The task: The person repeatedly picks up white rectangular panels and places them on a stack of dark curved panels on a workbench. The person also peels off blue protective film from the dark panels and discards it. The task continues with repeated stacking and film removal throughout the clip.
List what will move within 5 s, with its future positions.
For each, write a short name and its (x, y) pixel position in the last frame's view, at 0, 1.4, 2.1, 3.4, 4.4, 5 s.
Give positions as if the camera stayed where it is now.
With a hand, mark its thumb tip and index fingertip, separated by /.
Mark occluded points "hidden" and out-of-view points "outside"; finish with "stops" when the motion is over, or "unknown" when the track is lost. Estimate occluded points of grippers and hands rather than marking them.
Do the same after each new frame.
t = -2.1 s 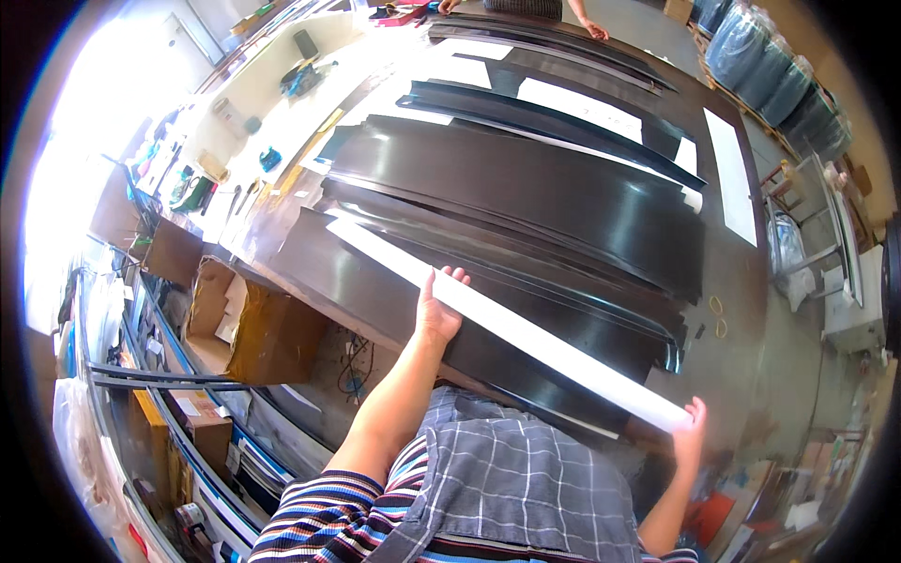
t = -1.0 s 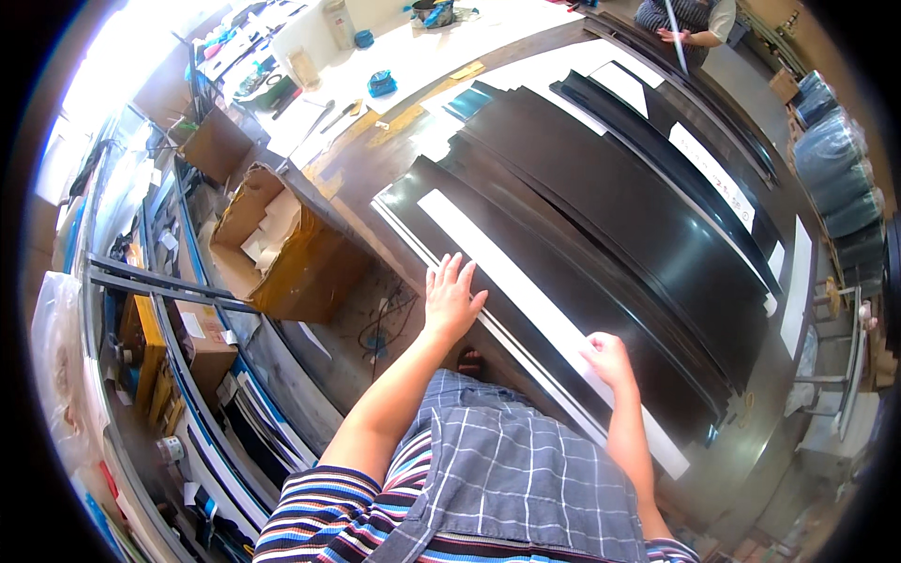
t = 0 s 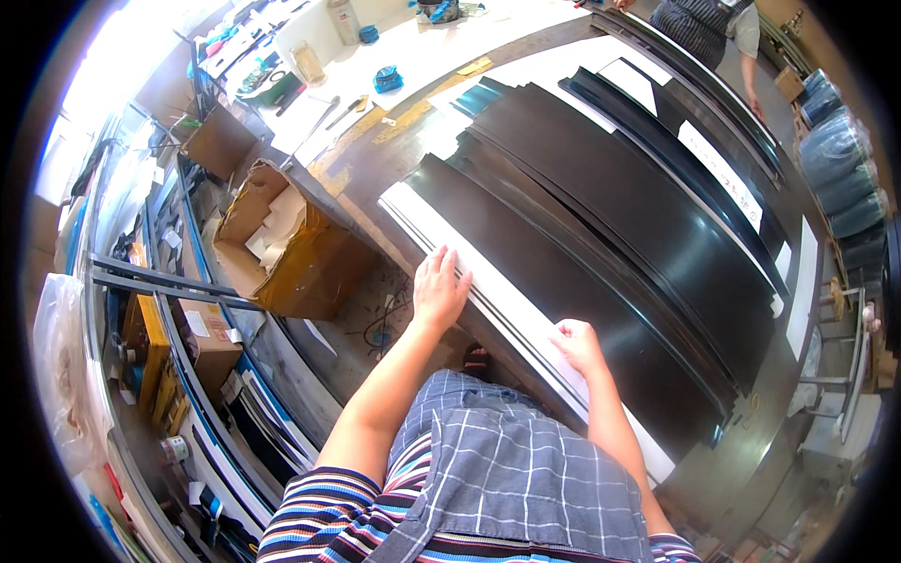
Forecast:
long narrow white strip: (517, 310) (522, 330) (550, 350) (574, 365) (562, 366) (562, 366)
wide glossy dark panel: (636, 218) (636, 218) (636, 218) (636, 218) (636, 218) (641, 238)
left hand: (468, 275)/(450, 250) (438, 245)/(419, 225) (541, 324)/(538, 322) (642, 422)/(636, 408) (637, 421)/(631, 413) (620, 394)/(616, 394)
right hand: (547, 335)/(552, 337) (598, 390)/(606, 397) (613, 387)/(618, 391) (670, 444)/(672, 446) (734, 414)/(727, 404) (749, 345)/(740, 347)

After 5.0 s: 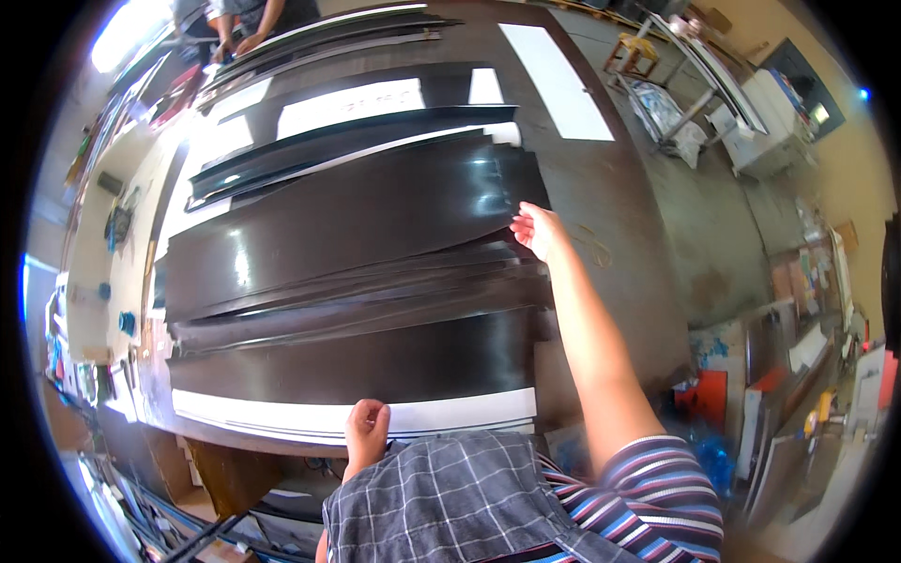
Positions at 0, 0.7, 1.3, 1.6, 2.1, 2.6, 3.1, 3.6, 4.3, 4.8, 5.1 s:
wide glossy dark panel: (359, 218) (357, 272) (363, 362) (339, 347) stops
long narrow white strip with dark back: hidden hidden (366, 293) (358, 296) (319, 319) (389, 357) (368, 372) (326, 365) (314, 373) stops
left hand: (386, 408)/(383, 410) (230, 346)/(250, 336) (276, 422)/(253, 413) (314, 415)/(290, 397) (366, 391)/(358, 374) (297, 352)/(312, 335) (246, 386)/(240, 366) (262, 403)/(239, 391) (244, 399)/(221, 390) (232, 396)/(212, 388) (215, 393)/(202, 385)
right hand: (525, 202)/(522, 212) (599, 312)/(601, 294) (550, 333)/(558, 325) (538, 276)/(556, 260) (569, 312)/(562, 303) (627, 375)/(628, 345) (375, 394)/(386, 390) (354, 379)/(362, 371) (328, 387)/(335, 384) stops

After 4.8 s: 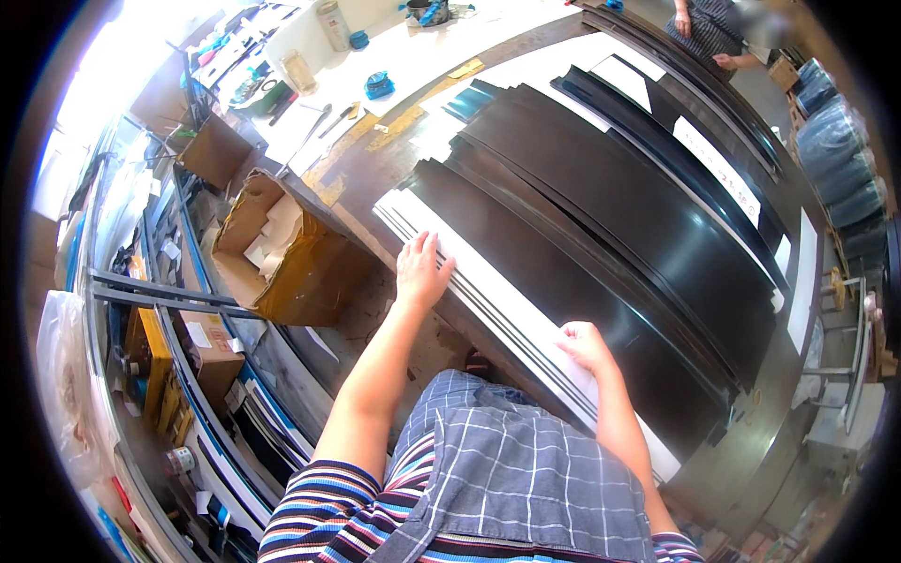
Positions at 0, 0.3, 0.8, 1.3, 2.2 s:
long narrow white strip with dark back: (517, 305) (518, 304) (528, 324) (530, 329) (567, 357)
left hand: (450, 261)/(432, 233) (429, 239)/(418, 219) (430, 239)/(415, 219) (429, 238)/(413, 215) (585, 360)/(578, 354)
right hand: (553, 341)/(557, 343) (554, 340)/(557, 343) (605, 395)/(614, 403) (607, 398)/(617, 405) (624, 400)/(629, 402)

